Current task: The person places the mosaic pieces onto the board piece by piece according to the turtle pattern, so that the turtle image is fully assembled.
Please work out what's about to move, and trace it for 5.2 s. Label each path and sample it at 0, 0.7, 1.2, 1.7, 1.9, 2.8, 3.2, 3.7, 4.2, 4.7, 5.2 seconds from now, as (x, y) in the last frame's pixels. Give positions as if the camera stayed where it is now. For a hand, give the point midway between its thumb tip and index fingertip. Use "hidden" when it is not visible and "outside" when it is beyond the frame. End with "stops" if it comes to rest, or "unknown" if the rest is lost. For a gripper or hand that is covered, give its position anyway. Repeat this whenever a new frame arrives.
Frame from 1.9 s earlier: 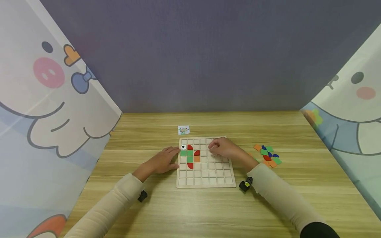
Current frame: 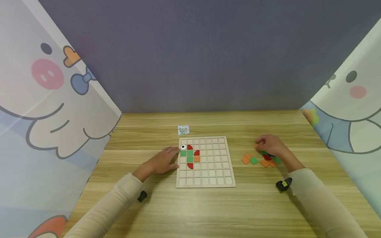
orange square tile: (257, 147) (257, 147) (251, 146) (240, 145) (234, 146) (214, 152) (207, 157) (199, 163) (197, 165) stops
right hand: (259, 147) (257, 148) (252, 146) (243, 146) (236, 146) (215, 154) (208, 159) (200, 166) (198, 168) (201, 164) (213, 156)

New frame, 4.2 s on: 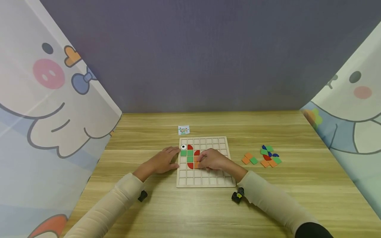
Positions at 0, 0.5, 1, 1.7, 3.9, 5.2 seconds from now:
green square tile: (264, 152) (264, 152) (264, 152) hidden (261, 148) (239, 146)
right hand: (198, 168) (201, 164) (213, 156) (241, 149) (265, 149) (242, 149)

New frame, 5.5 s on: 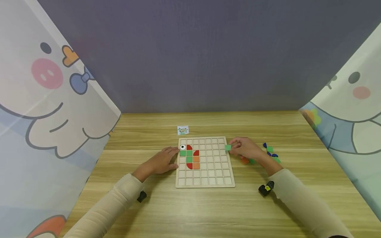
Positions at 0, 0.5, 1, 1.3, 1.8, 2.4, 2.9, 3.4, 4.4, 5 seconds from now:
green square tile: (228, 147) (216, 149) (206, 153) (203, 152) stops
right hand: (230, 150) (217, 152) (207, 155) (204, 155) (204, 155) (216, 151) (231, 151) (243, 157) (248, 163) (248, 163)

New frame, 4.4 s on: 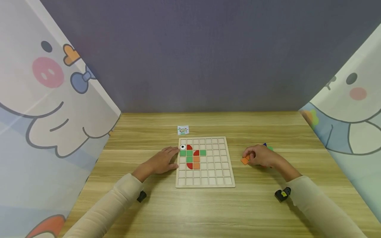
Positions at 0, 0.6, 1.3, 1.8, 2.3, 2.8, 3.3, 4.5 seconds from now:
orange square tile: (245, 161) (244, 160) (240, 156) (229, 155) (216, 157) (206, 159) stops
right hand: (248, 162) (248, 163) (243, 160) (231, 159) (217, 161) (207, 162) stops

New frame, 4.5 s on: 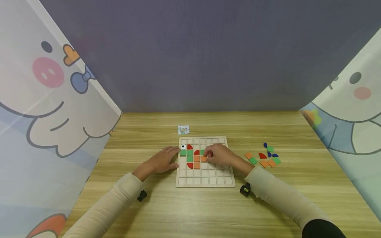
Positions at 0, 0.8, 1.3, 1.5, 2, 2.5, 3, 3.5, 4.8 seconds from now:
green square tile: (253, 161) (253, 161) (253, 161) (253, 161) (252, 160) (254, 159) (254, 159) (254, 159) (238, 154)
right hand: (205, 161) (223, 157) (240, 156) (248, 156) (257, 162) (256, 163) (258, 163) (258, 163) (240, 158)

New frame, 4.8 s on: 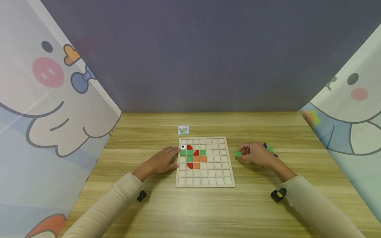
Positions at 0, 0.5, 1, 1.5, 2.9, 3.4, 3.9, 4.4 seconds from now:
green square tile: (238, 154) (228, 155) (218, 159) (209, 163) (204, 165) stops
right hand: (240, 158) (229, 161) (219, 164) (210, 167) (209, 164) (218, 160) (228, 155) (240, 152)

